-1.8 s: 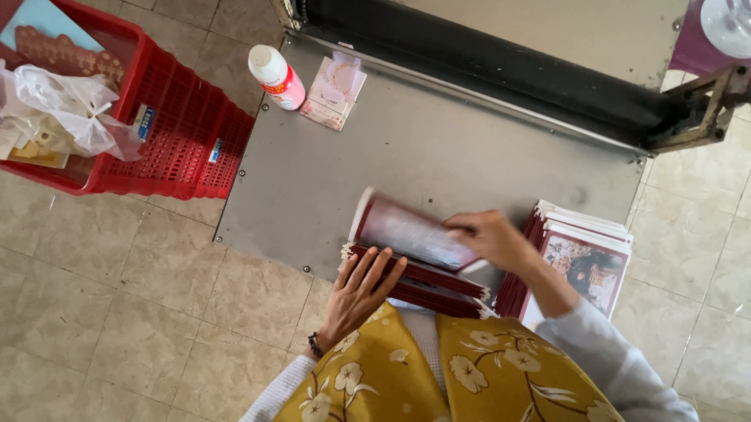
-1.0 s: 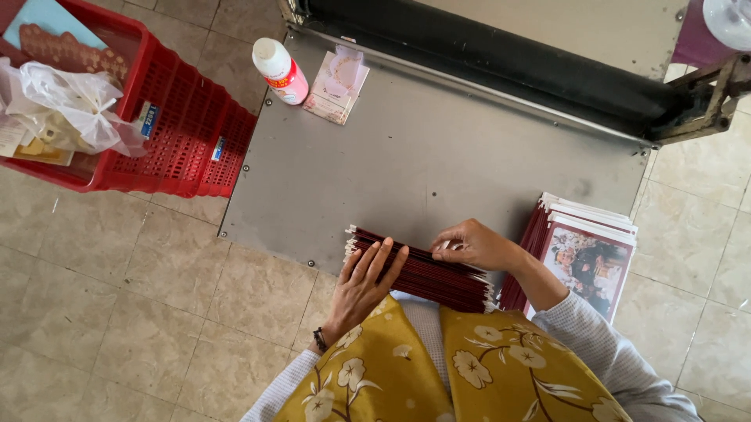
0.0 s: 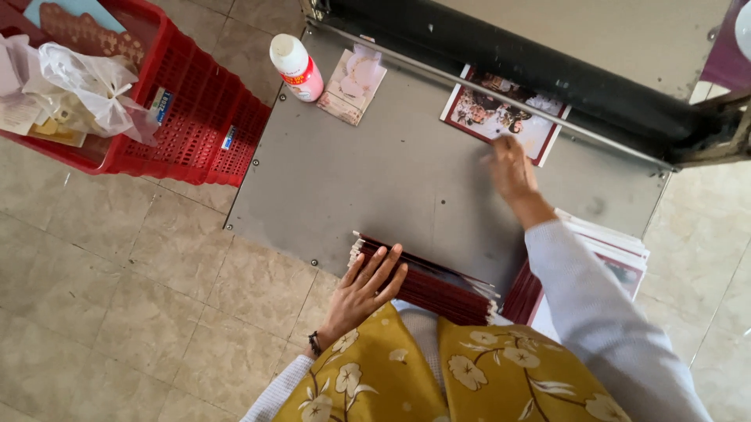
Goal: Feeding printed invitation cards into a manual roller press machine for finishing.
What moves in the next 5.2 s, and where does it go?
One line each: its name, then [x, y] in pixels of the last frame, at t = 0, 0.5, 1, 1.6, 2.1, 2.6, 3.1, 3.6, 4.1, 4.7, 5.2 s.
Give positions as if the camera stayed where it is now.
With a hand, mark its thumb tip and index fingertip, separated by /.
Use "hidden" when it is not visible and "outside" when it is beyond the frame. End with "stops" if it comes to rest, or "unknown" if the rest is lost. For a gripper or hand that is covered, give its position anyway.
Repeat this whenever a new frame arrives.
maroon-bordered invitation card: [506, 114] [522, 29] [522, 29] [522, 29] [522, 29] [522, 29] hidden hidden hidden hidden hidden
maroon-bordered invitation card: hidden [436, 212] [432, 203] [453, 137] [497, 112] [496, 45] [496, 45] [496, 45] hidden hidden hidden
maroon-bordered invitation card: hidden hidden hidden hidden hidden [436, 198] [500, 119] [540, 25] stops
maroon-bordered invitation card: hidden hidden hidden hidden hidden hidden hidden [413, 249] [447, 186] [504, 117] [537, 29]
left hand: [388, 277]/[410, 266] [388, 282]/[407, 269] [386, 285]/[407, 266] [392, 285]/[412, 264] [391, 284]/[409, 266] [393, 286]/[408, 269] [390, 284]/[407, 269] [392, 281]/[409, 270] [397, 284]/[409, 266] [389, 291]/[406, 269] [388, 295]/[406, 273]
right hand: [487, 166]/[487, 153] [484, 220]/[468, 210] [450, 196]/[464, 172] [500, 187]/[492, 180] [487, 155]/[491, 140] [476, 217]/[472, 202] [490, 154]/[491, 148] [433, 250]/[430, 247] [490, 201]/[484, 194] [502, 151]/[497, 140] [433, 192]/[443, 175]

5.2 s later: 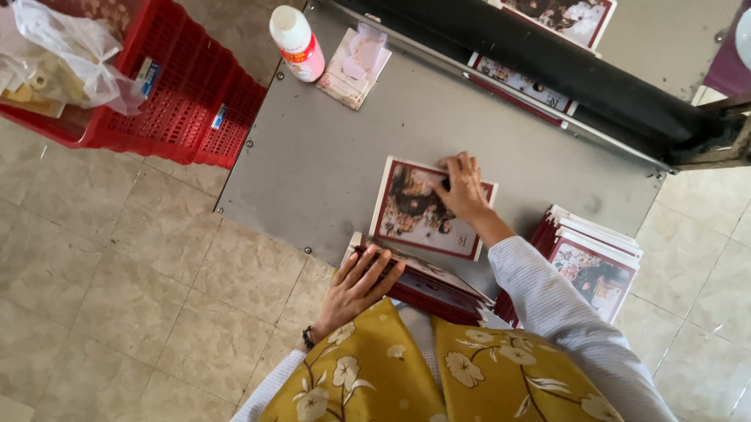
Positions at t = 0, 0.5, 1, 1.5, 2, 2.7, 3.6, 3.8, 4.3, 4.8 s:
maroon-bordered invitation card: [432, 209] [446, 196] [423, 267] [465, 163] [506, 108] [552, 26] [552, 26] [552, 26] hidden hidden
maroon-bordered invitation card: hidden hidden hidden hidden hidden [485, 147] [517, 82] stops
maroon-bordered invitation card: hidden hidden hidden hidden hidden hidden [424, 261] [415, 243] [488, 145] [517, 97]
left hand: [386, 289]/[405, 267] [387, 286]/[406, 267] [388, 283]/[409, 268] [382, 282]/[406, 271] [378, 279]/[406, 267] [377, 278]/[397, 275] [381, 284]/[400, 267] [382, 283]/[400, 267] [373, 281]/[397, 271] [377, 276]/[389, 282]
right hand: [432, 184]/[443, 167] [472, 162]/[474, 167] [416, 251]/[412, 262] [494, 203]/[491, 193] [493, 142]/[499, 130] [513, 189]/[512, 182] [414, 255]/[413, 258] [435, 238]/[430, 235] [483, 173]/[480, 166] [407, 281]/[403, 250]

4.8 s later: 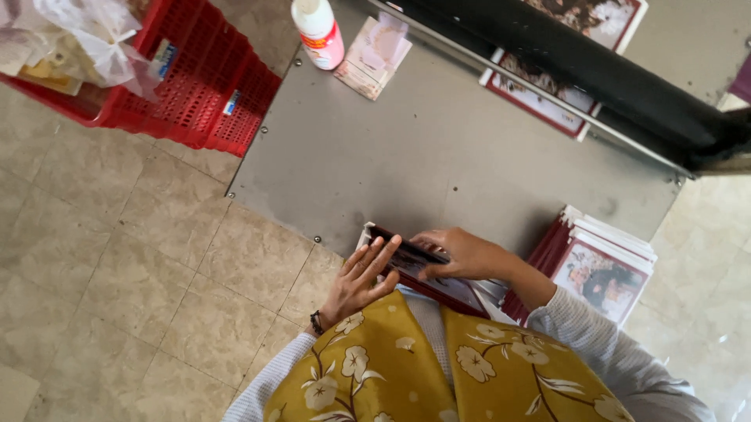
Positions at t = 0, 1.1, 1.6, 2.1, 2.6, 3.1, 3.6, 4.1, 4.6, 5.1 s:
stack of maroon invitation cards: [431, 280] [430, 285] [430, 273] [432, 275] [431, 277] [431, 279] [438, 284] [426, 235] hidden hidden
maroon-bordered invitation card: [418, 252] [592, 24] [592, 24] [592, 24] hidden hidden hidden hidden hidden hidden
maroon-bordered invitation card: hidden [423, 270] [499, 173] [603, 13] [603, 13] [603, 13] [603, 13] hidden hidden hidden
maroon-bordered invitation card: hidden hidden hidden hidden [491, 153] [528, 104] [567, 36] stops
maroon-bordered invitation card: hidden hidden hidden hidden hidden hidden [448, 239] [492, 174] outside outside
maroon-bordered invitation card: hidden hidden hidden hidden hidden hidden hidden hidden [439, 174] [499, 138]
left hand: [389, 266]/[401, 272] [384, 267]/[402, 269] [391, 277]/[405, 267] [378, 273]/[405, 265] [377, 274]/[407, 266] [372, 278]/[405, 268] [395, 273]/[404, 264] [380, 207]/[392, 206] [410, 131]/[422, 128] [420, 74]/[435, 51]
right hand: [417, 273]/[414, 242] [421, 266]/[416, 239] [491, 205]/[485, 187] [441, 204]/[436, 199] [506, 196]/[501, 195] [509, 140]/[514, 127] [454, 233]/[465, 241] [476, 210]/[473, 186] [482, 160]/[476, 155] [511, 182]/[506, 172]

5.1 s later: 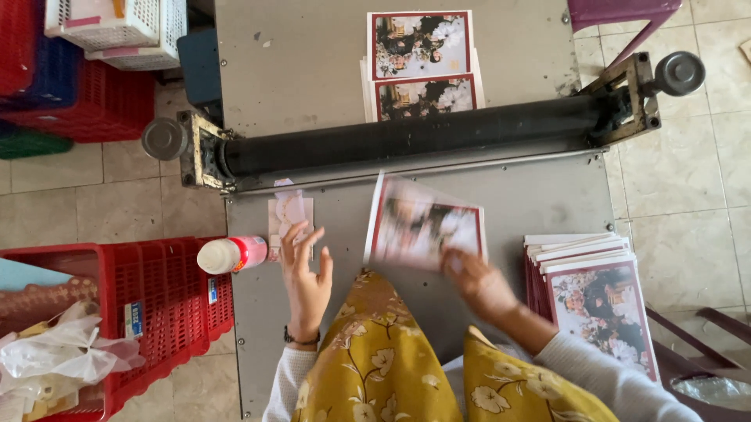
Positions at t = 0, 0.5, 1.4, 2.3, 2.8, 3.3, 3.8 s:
maroon-bordered invitation card: [420, 45] [420, 45] [420, 45] outside [417, 86] [414, 82] [415, 80]
maroon-bordered invitation card: [426, 225] [430, 170] [417, 89] [417, 89] hidden hidden hidden
left hand: [323, 249]/[322, 230] [330, 291]/[332, 279] [365, 232]/[365, 221] [361, 229]/[365, 220] stops
right hand: [457, 264]/[447, 258] [453, 211]/[444, 200] [472, 110]/[473, 105] [500, 10]/outside [403, 55]/[420, 39] [393, 56]/[417, 49] [404, 76]/[422, 53]

